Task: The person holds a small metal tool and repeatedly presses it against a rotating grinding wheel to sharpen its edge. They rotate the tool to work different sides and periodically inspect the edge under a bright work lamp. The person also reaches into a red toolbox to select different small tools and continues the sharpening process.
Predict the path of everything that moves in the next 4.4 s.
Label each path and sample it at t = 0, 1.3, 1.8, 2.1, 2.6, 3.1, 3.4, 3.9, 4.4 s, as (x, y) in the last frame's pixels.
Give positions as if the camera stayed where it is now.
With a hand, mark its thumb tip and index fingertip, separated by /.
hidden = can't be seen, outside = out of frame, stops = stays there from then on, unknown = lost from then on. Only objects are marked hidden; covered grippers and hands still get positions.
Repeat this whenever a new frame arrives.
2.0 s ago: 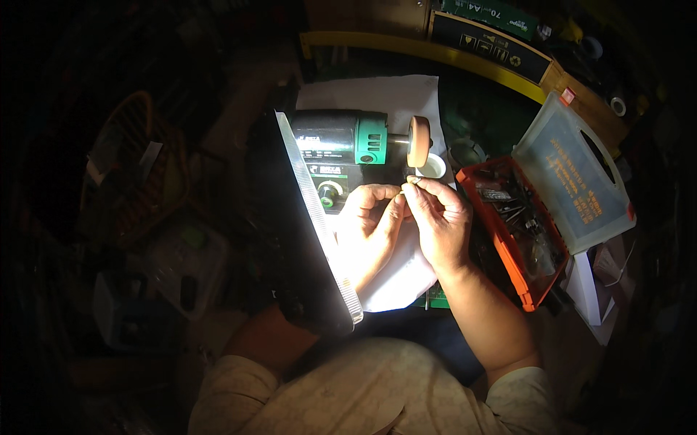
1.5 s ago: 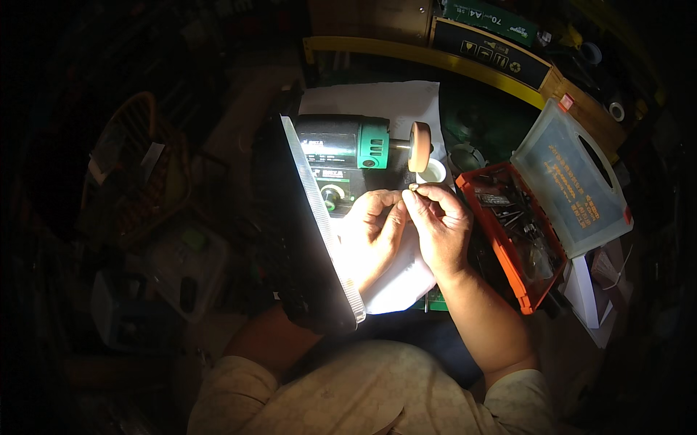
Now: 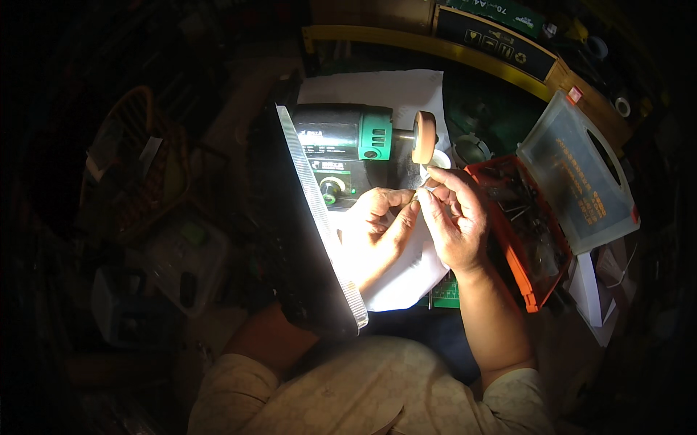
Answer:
small metal drill bit: (421, 186) (413, 177) stops
left hand: (408, 209)/(407, 204) (410, 196)/(407, 189) (409, 195)/(407, 190) (411, 195)/(409, 189) (408, 193)/(406, 187) stops
right hand: (421, 195)/(428, 171) (417, 176)/(407, 176) stops

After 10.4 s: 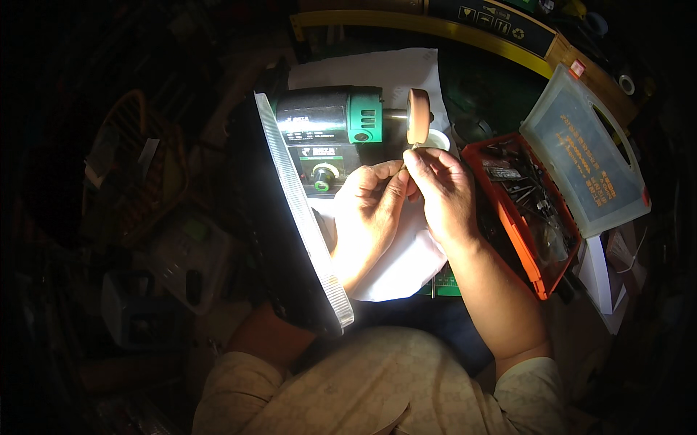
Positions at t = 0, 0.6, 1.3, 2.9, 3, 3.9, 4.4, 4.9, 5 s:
small metal drill bit: (408, 158) (409, 158) (407, 156) (422, 167) (421, 167) (421, 171) (419, 169) (413, 162) (413, 161)
left hand: (405, 178)/(404, 168) (404, 177)/(408, 168) (402, 175)/(402, 167) (412, 188)/(412, 180) (412, 188)/(412, 181) (413, 191)/(409, 183) (412, 190)/(407, 183) (409, 186)/(410, 175) (408, 184)/(409, 174)
right hand: (411, 156)/(403, 156) (409, 154)/(403, 158) (410, 157)/(403, 159) (424, 180)/(431, 153) (423, 180)/(430, 154) (431, 186)/(452, 137) (437, 184)/(455, 142) (414, 166)/(409, 166) (414, 163)/(408, 164)

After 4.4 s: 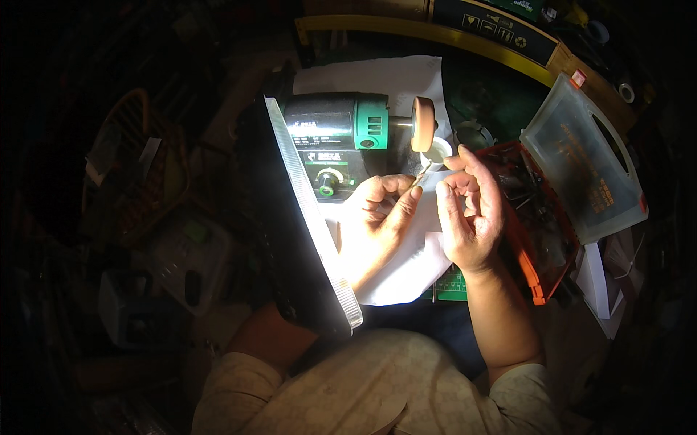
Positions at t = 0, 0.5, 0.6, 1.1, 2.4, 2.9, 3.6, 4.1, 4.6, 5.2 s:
small metal drill bit: (421, 175) (416, 168) (416, 167) (415, 163) (415, 165) (414, 164) (413, 162) (412, 162) (416, 170) (421, 173)
left hand: (414, 195)/(410, 188) (412, 191)/(412, 181) (410, 190)/(411, 180) (407, 185)/(408, 175) (408, 185)/(413, 177) (408, 185)/(411, 176) (407, 182)/(412, 174) (405, 182)/(410, 175) (405, 187)/(408, 182) (411, 191)/(410, 183)
right hand: (439, 190)/(457, 149) (417, 172)/(412, 171) (417, 169)/(410, 170) (415, 165)/(406, 164) (415, 167)/(407, 169) (418, 164)/(408, 166) (415, 162)/(404, 165) (414, 162)/(405, 166) (426, 175)/(433, 152) (427, 181)/(430, 158)

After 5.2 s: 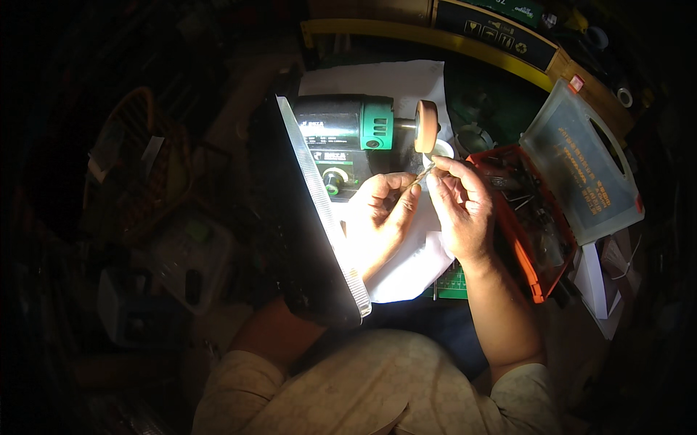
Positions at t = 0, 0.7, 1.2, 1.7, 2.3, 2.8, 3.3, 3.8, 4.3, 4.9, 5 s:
right hand: (429, 182)/(432, 160) (429, 185)/(432, 162) (424, 177)/(418, 174) (416, 166)/(406, 169) (416, 166)/(406, 169) (417, 167)/(407, 169) (416, 167)/(408, 168) stops

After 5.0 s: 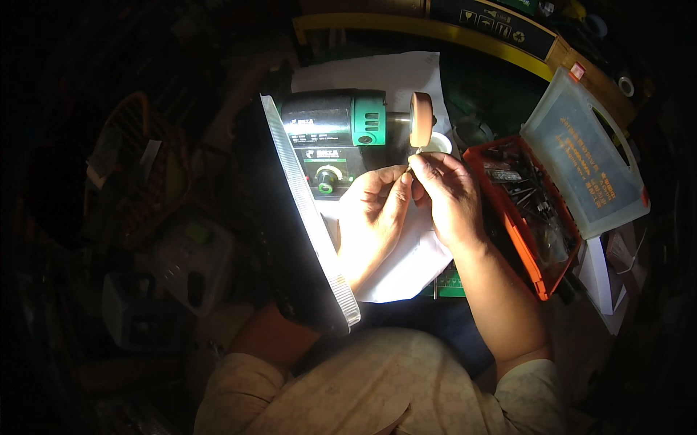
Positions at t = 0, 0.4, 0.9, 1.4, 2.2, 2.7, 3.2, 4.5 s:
small metal drill bit: (414, 160) (413, 158) (412, 159) (412, 159) (411, 159) (412, 159) (424, 172) (431, 180)
left hand: (408, 183)/(409, 173) (408, 179)/(410, 170) (406, 178)/(410, 172) (406, 179)/(410, 173) (406, 177)/(408, 170) (404, 179)/(406, 172) (417, 190)/(417, 175) (422, 195)/(418, 185)
right hand: (417, 161)/(408, 160) (417, 158)/(406, 159) (415, 158)/(405, 159) (416, 159)/(406, 161) (416, 157)/(405, 160) (415, 158)/(406, 161) (423, 183)/(428, 173) (435, 198)/(442, 167)

